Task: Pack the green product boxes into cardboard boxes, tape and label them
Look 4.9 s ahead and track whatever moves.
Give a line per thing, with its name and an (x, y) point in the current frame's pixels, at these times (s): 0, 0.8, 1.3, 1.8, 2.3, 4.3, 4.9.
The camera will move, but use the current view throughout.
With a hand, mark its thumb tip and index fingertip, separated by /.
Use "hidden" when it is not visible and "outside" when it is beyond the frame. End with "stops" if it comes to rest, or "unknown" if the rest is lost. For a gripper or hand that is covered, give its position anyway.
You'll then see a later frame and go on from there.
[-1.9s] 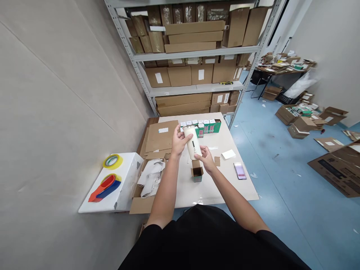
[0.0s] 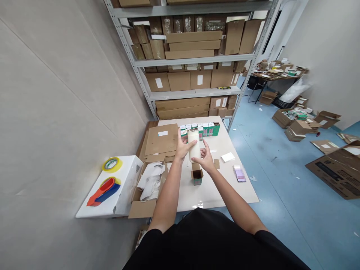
left hand: (196, 140)/(179, 128) (196, 140)/(179, 128) (197, 141)/(180, 129) (196, 141)/(181, 129) (198, 143)/(183, 130) (188, 159)/(186, 147) (196, 145)/(184, 132)

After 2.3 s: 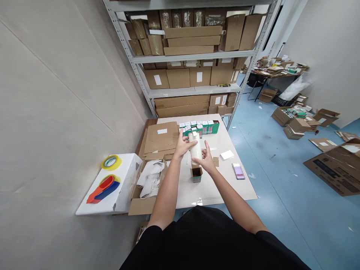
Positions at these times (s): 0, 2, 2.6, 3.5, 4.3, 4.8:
cream cylindrical bottle: (195, 148) (194, 139) (193, 150) (195, 161) (197, 173) (197, 173)
left hand: (197, 141)/(181, 128) (186, 157)/(185, 145) (195, 143)/(183, 130) (194, 158)/(192, 155) (197, 177)/(197, 170) (198, 176)/(196, 168)
right hand: (193, 158)/(205, 140) (191, 152)/(207, 133) (191, 157)/(203, 140) (201, 171)/(202, 166) (200, 171)/(203, 174) (201, 171)/(203, 173)

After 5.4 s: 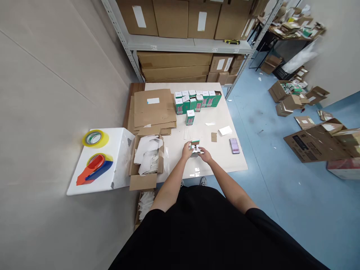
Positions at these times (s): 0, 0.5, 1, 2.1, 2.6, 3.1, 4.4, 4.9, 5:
left hand: (192, 150)/(192, 143) (194, 155)/(196, 147) stops

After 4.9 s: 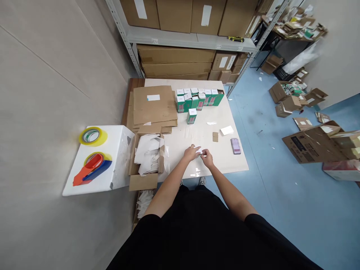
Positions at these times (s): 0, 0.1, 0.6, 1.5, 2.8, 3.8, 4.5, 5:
green product box: (199, 151) (199, 152) (197, 152) (196, 152) (184, 132) stops
left hand: (200, 153)/(200, 148) (200, 153)/(200, 147) (199, 154)/(198, 146) (197, 154)/(198, 146) (185, 131)/(181, 126) (182, 142)/(178, 138) (111, 184)/(106, 179) (72, 214)/(69, 208)
right hand: (202, 155)/(202, 152) (201, 156)/(202, 153) (201, 154)/(200, 153) (199, 153)/(197, 151) (186, 131)/(186, 131) (192, 139)/(190, 135) (121, 172)/(116, 164) (104, 170)/(99, 169)

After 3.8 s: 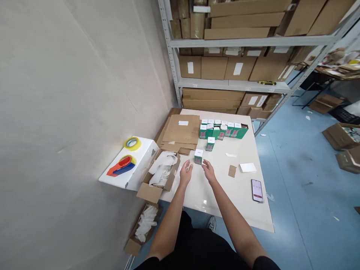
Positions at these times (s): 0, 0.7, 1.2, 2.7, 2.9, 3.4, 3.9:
orange and blue tape dispenser: (121, 166) (121, 166) (125, 166) (241, 202) (246, 204) stops
left hand: (191, 165)/(189, 160) (126, 183)/(125, 177) (96, 195)/(98, 190) (216, 177)/(216, 172) (217, 174)/(217, 170) (190, 158)/(190, 152) (172, 134)/(172, 130)
right hand: (202, 165)/(202, 160) (137, 175)/(136, 168) (128, 170)/(126, 168) (244, 202)/(244, 201) (241, 191)/(242, 186) (207, 158)/(208, 152) (183, 137)/(186, 132)

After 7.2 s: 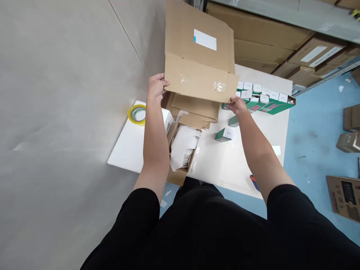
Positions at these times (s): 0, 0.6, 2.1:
flattened cardboard box with white label: (201, 54) (300, 1) (270, 182)
left hand: (171, 80)/(171, 76) (211, 101)/(209, 87) (270, 201)/(266, 194)
right hand: (228, 95)/(232, 97) (294, 106)/(307, 99) (251, 210)/(254, 197)

